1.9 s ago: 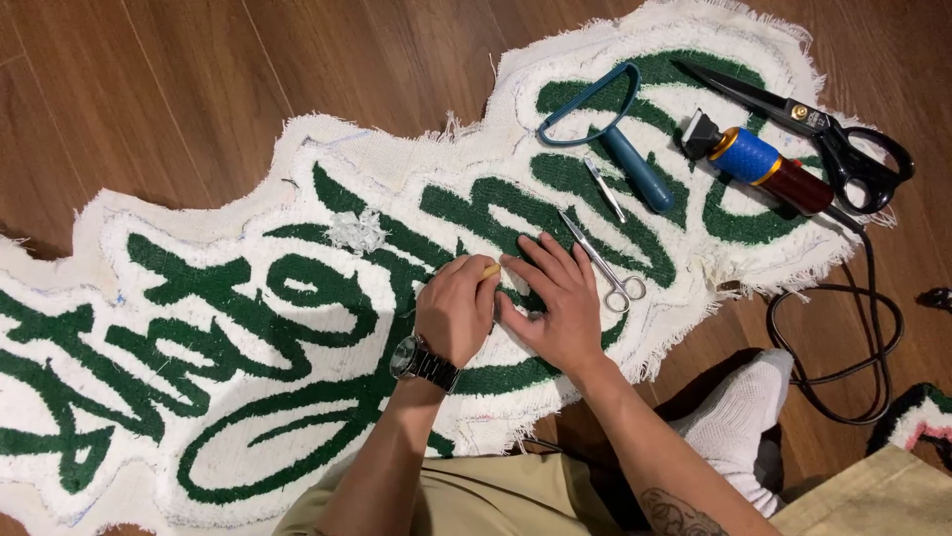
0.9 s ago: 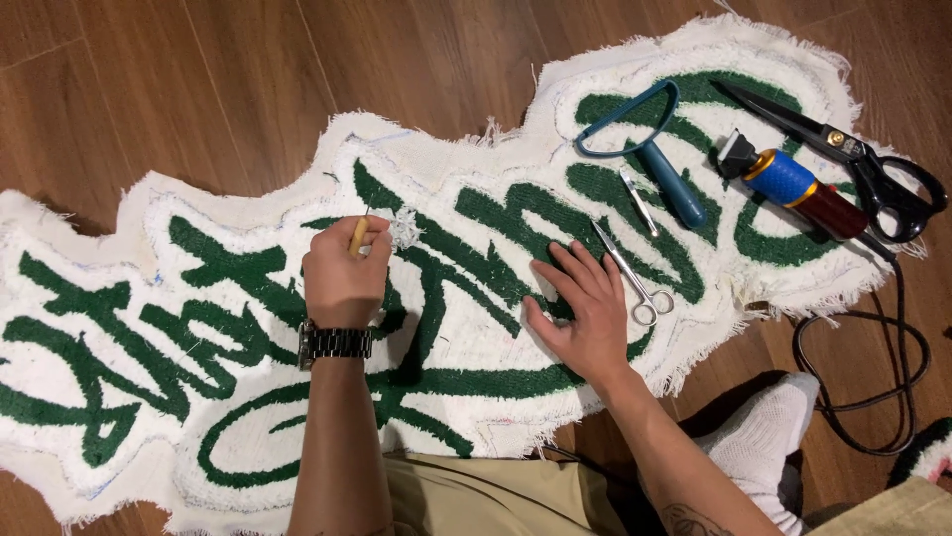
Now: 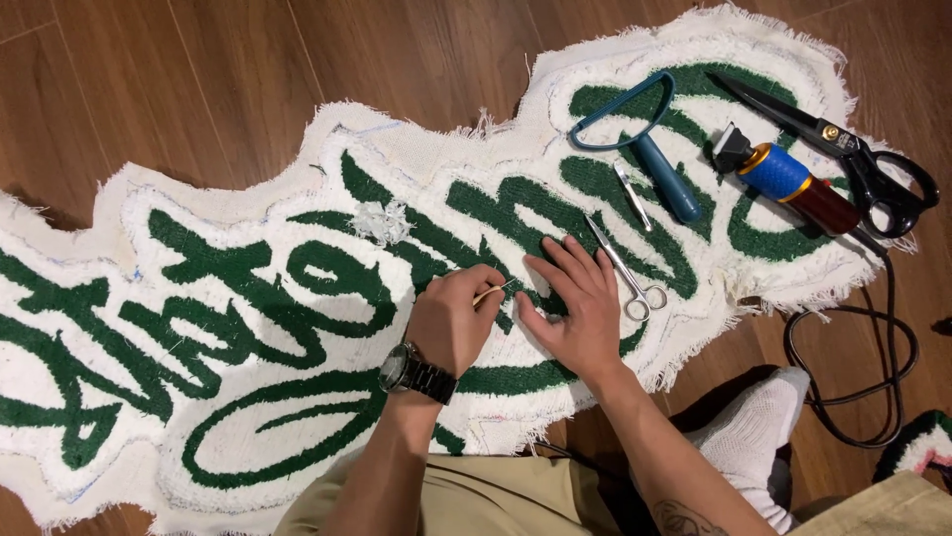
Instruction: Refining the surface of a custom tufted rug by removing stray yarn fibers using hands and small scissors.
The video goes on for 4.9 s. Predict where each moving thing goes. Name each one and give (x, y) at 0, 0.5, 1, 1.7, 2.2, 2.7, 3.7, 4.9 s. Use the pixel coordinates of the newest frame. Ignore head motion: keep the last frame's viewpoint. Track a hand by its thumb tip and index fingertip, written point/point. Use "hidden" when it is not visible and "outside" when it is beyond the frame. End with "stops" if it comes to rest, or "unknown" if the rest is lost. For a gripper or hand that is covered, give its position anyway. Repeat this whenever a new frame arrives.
right hand: (516, 293)/(524, 259) (516, 293)/(525, 260) (516, 292)/(525, 258) (516, 291)/(526, 259) (515, 291)/(524, 256) (514, 292)/(523, 258) (519, 276)/(526, 260) (512, 295)/(527, 310)

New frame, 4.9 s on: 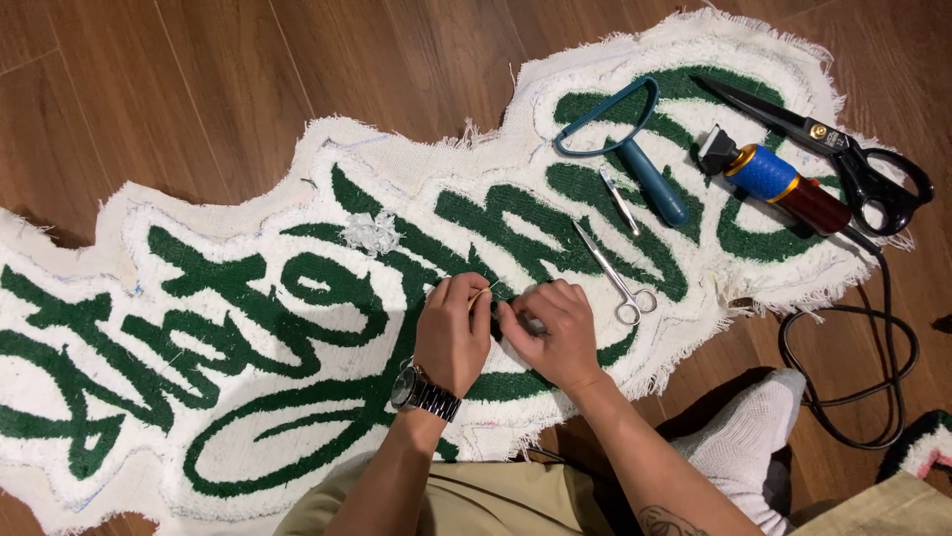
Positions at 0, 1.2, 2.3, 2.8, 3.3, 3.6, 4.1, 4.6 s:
right hand: (501, 303)/(516, 317) (501, 287)/(530, 244) (509, 282)/(514, 284) (511, 284)/(516, 287) (514, 285)/(517, 286) (516, 278)/(519, 281) (516, 274)/(518, 280) (518, 269)/(516, 270)

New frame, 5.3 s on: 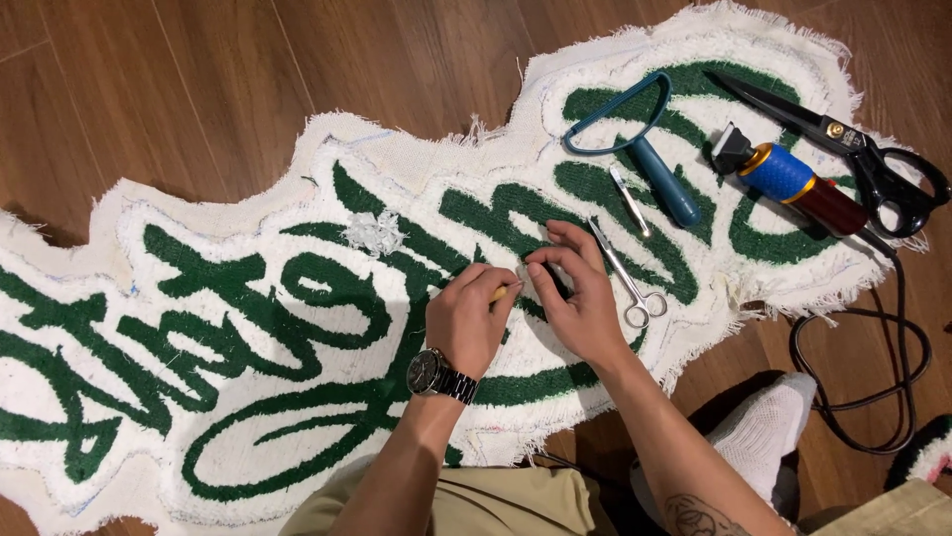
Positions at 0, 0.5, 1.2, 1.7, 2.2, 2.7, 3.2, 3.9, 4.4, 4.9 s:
wooden-handled needle pick: (500, 293) (503, 291) (490, 282) (490, 287) (485, 288) (501, 294) (507, 291) (488, 280) (468, 282) (395, 246)
left hand: (515, 288)/(512, 286) (507, 286)/(505, 295) (507, 277)/(505, 280) (509, 285)/(509, 284) (501, 283)/(501, 283) (511, 292)/(510, 279) (506, 290)/(502, 290) (500, 279)/(501, 269) (481, 279)/(482, 270) (409, 238)/(408, 230)
right hand: (530, 263)/(526, 257) (534, 261)/(529, 256) (538, 256)/(532, 255) (537, 259)/(532, 255) (538, 259)/(533, 256) (537, 257)/(533, 254) (538, 258)/(535, 255) (539, 256)/(535, 255) (543, 257)/(539, 256) (635, 291)/(646, 278)

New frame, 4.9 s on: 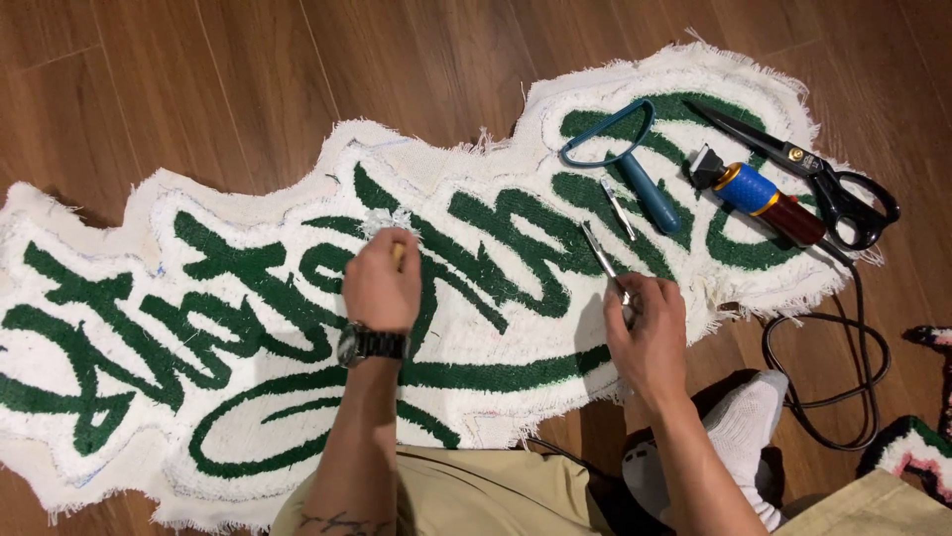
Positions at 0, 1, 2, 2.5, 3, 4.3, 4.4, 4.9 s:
wooden-handled needle pick: (397, 253) (481, 291) (479, 288) (477, 284) (475, 277) (333, 250) (323, 245) (467, 273)
small silver scissors: (610, 271) (585, 290) (553, 317) (556, 315) (547, 315) (598, 289) (603, 289) (594, 262)
left hand: (411, 246)/(409, 240) (484, 289)/(485, 289) (489, 282)/(492, 285) (491, 278)/(491, 279) (487, 274)/(489, 278) (338, 241)/(341, 226) (337, 238)/(326, 221) (459, 276)/(470, 268)
right hand: (612, 294)/(620, 285) (605, 329)/(603, 309) (584, 350)/(573, 323) (588, 342)/(575, 321) (583, 351)/(572, 325) (621, 335)/(619, 313) (626, 333)/(624, 311) (574, 299)/(568, 278)

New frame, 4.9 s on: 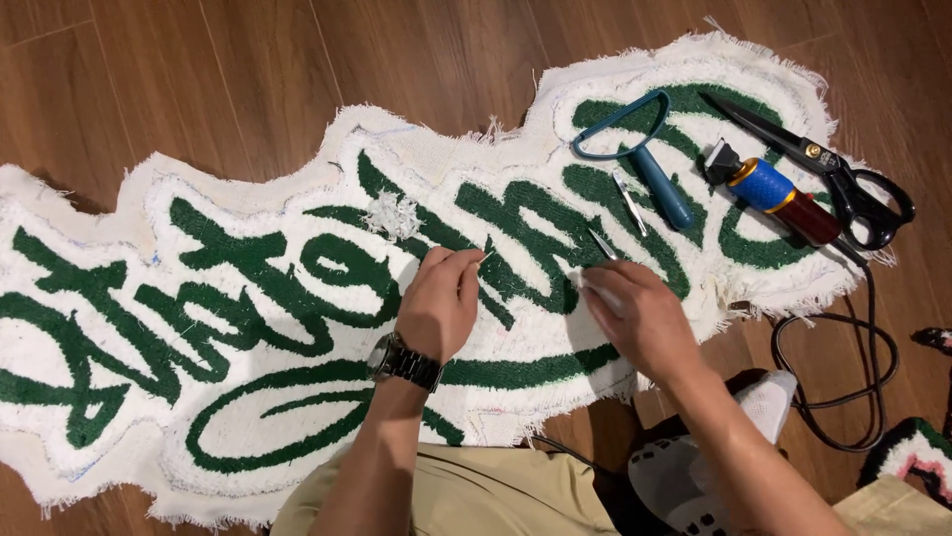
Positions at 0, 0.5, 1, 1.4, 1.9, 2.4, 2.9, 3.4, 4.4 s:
wooden-handled needle pick: (478, 264) (491, 281) (489, 288) (487, 292) (486, 294) (488, 293) (484, 297) (474, 295) (487, 269)
left hand: (470, 267)/(480, 258) (486, 285)/(495, 277) (490, 288)/(497, 282) (491, 288)/(498, 282) (489, 291)/(496, 284) (490, 289)/(497, 285) (492, 288)/(497, 285) (485, 282)/(491, 279) (505, 278)/(498, 263)
right hand: (586, 294)/(580, 272) (521, 283)/(518, 271) (513, 279)/(521, 257) stops

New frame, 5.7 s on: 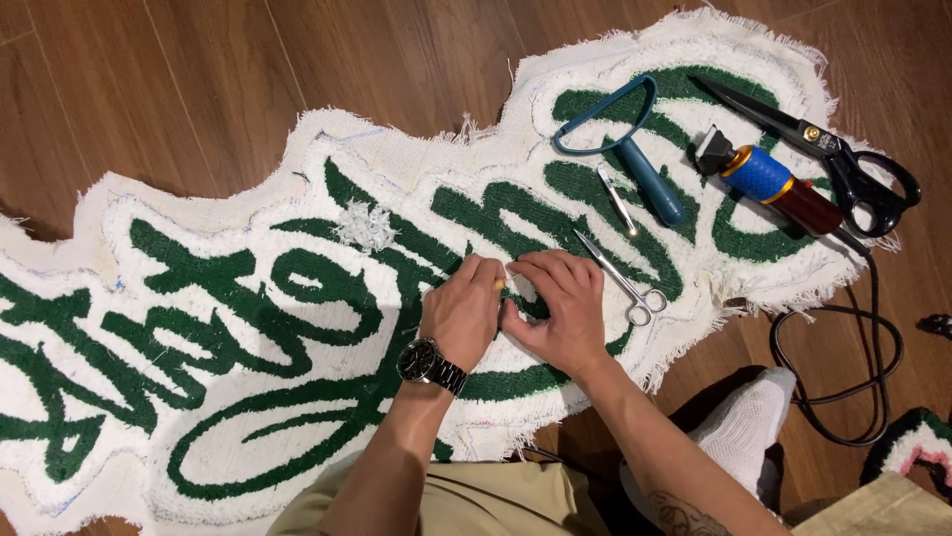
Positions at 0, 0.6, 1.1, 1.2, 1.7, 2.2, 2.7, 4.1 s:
wooden-handled needle pick: (498, 283) (392, 257) (385, 257) (461, 272) (497, 283) (495, 279) (485, 283) (488, 273)
left hand: (494, 284)/(497, 286) (412, 243)/(414, 246) (411, 237)/(408, 226) (487, 274)/(483, 258) (495, 283)/(496, 286) (495, 280)/(494, 283) (501, 286)/(501, 278) (492, 271)/(495, 275)
right hand: (506, 298)/(509, 266) (506, 298)/(508, 267) (506, 299)/(508, 269) (504, 298)/(509, 267) (505, 297)/(508, 268) (506, 299)/(509, 267) (506, 300)/(508, 267) (636, 324)/(636, 290)

